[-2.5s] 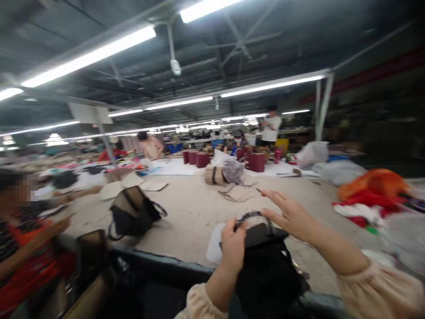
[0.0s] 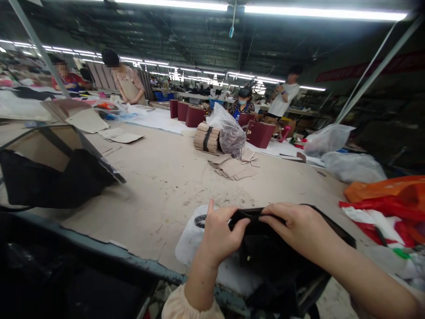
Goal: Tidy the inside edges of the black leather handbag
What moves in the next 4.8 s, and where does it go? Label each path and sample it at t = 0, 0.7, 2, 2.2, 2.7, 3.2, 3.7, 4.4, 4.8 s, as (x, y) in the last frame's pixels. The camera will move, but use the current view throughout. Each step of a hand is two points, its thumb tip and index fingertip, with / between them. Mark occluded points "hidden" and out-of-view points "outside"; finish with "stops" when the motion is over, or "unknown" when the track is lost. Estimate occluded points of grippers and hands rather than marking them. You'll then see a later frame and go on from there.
black leather handbag: (286, 261) (282, 260) (284, 261) (283, 259) (282, 256) (288, 258) (291, 253) (286, 254) (290, 256)
left hand: (247, 220)/(248, 215) (246, 217)/(248, 214) (247, 215)/(251, 212) (248, 217)/(252, 213) (247, 215)/(252, 211) (251, 214)/(255, 213) (251, 212)/(253, 213) (251, 213)/(254, 215) (262, 218)/(263, 213)
right hand: (264, 217)/(263, 218) (260, 221)/(248, 213) (262, 221)/(251, 214) (261, 219)/(254, 215) (259, 212)/(257, 215) (261, 213)/(261, 216) (276, 214)/(278, 219) (274, 209)/(279, 216) (276, 208)/(282, 216)

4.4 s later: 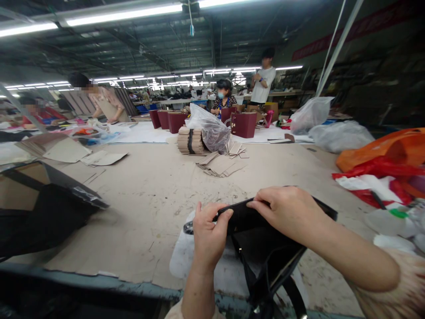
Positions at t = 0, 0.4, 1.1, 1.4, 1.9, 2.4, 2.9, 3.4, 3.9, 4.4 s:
black leather handbag: (269, 248) (273, 249) (279, 255) (277, 254) (277, 253) (250, 252) (250, 243) (249, 239) stops
left hand: (229, 211)/(233, 213) (240, 215)/(241, 209) (236, 211)/(239, 214) (238, 212)/(240, 214) (234, 213)/(239, 216) (213, 208)/(216, 211) (218, 200)/(217, 208) (218, 201)/(216, 211) (228, 202)/(225, 208) (231, 201)/(230, 210)
right hand: (252, 201)/(260, 207) (254, 200)/(262, 207) (270, 201)/(276, 207) (270, 200)/(277, 206) (265, 201)/(267, 202) (231, 200)/(239, 203) (247, 203)/(241, 182) (249, 194)/(244, 186) (250, 193)/(247, 191) (260, 196)/(252, 189)

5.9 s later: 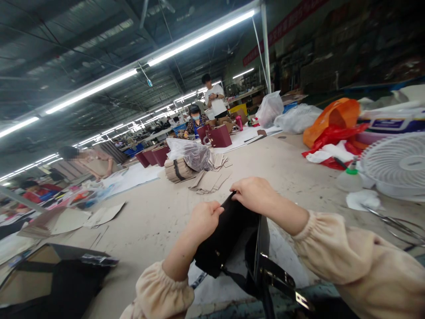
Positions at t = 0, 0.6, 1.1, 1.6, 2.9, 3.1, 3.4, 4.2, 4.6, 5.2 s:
black leather handbag: (236, 237) (242, 241) (241, 240) (262, 239) (268, 232) stops
left hand: (220, 210)/(216, 220) (233, 207)/(228, 211) (227, 197)/(224, 206) (224, 215)/(223, 225) (263, 202)/(259, 208) (262, 201)/(258, 209) (262, 203)/(260, 209) (261, 202)/(258, 208) (264, 207)/(261, 211) (264, 203)/(259, 208)
right hand: (234, 196)/(232, 193) (236, 194)/(234, 192) (250, 223)/(255, 186) (296, 232)/(283, 189) (295, 208)/(283, 187) (280, 205)/(273, 193) (279, 202)/(274, 201) (278, 203)/(277, 204) (274, 205)/(269, 198) (275, 204)/(269, 204)

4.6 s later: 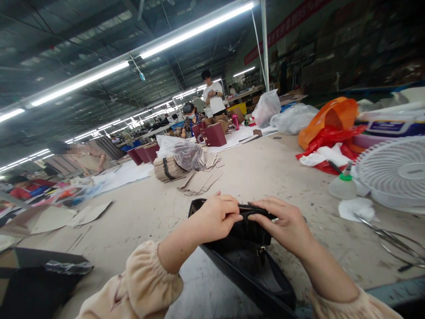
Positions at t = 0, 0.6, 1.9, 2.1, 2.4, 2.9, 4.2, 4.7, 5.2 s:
black leather handbag: (240, 250) (242, 251) (237, 247) (236, 247) (235, 248) (235, 248) (228, 245) (229, 248) (231, 247)
left hand: (242, 217)/(239, 223) (243, 213)/(237, 219) (227, 210)/(220, 215) (225, 207)/(219, 213) (224, 206)/(219, 212) (224, 205)/(219, 212) (215, 210)/(212, 210) (215, 216)/(211, 219) (214, 207)/(205, 210)
right hand: (253, 215)/(249, 207) (254, 215)/(248, 214) (247, 207)/(245, 210) (246, 207)/(245, 210) (245, 207)/(245, 210) (244, 208)/(244, 211) (233, 205)/(235, 206) stops

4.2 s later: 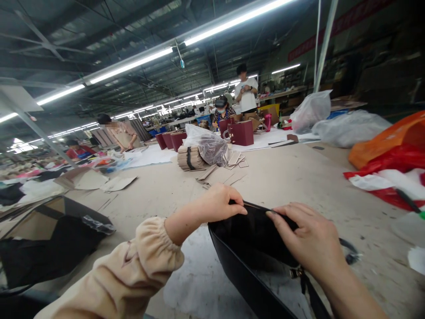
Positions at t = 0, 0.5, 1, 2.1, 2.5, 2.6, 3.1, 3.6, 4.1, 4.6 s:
black leather handbag: (259, 257) (261, 261) (262, 261) (262, 260) (259, 259) (259, 261) (255, 290) outside outside outside
left hand: (246, 213)/(242, 212) (249, 220)/(242, 221) (247, 209)/(234, 210) (245, 206)/(234, 209) (244, 206)/(233, 208) (243, 212)/(231, 209) (236, 226)/(232, 224) (249, 242)/(242, 243) (250, 240)/(242, 241) (238, 244)/(232, 233)
right hand: (271, 213)/(272, 215) (272, 214)/(272, 215) (272, 213)/(273, 215) (274, 224)/(277, 206) (254, 208)/(259, 212) (253, 209)/(260, 215) (263, 237)/(281, 254) (279, 270)/(303, 294) (275, 279)/(284, 265) (256, 243)/(270, 261)

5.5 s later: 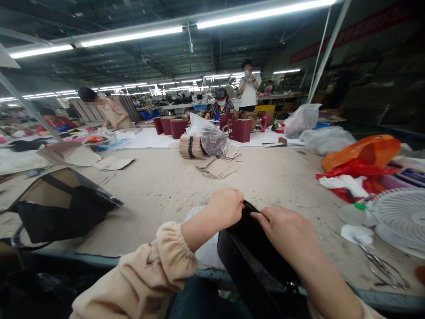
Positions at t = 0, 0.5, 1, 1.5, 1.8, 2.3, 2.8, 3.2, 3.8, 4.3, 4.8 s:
black leather handbag: (258, 260) (256, 257) (255, 257) (254, 254) (254, 253) (255, 254) (255, 253) (255, 250) (253, 251) (255, 249) (256, 249)
left hand: (243, 204)/(239, 207) (245, 202)/(241, 206) (243, 201)/(241, 204) (242, 204)/(243, 207) (244, 207)/(243, 209) (243, 201)/(243, 205) (243, 199)/(245, 202) (243, 199)/(246, 201) (240, 200)/(241, 202) (242, 198)/(244, 199) (243, 197)/(245, 199)
right hand: (256, 214)/(266, 223) (271, 222)/(280, 233) (255, 214)/(256, 209) (254, 206)/(258, 216) (253, 205)/(258, 215) (253, 205)/(259, 215) (254, 204)/(260, 215) (254, 205)/(251, 199) (252, 201)/(252, 204) (253, 202)/(251, 198) (255, 200)/(252, 199)

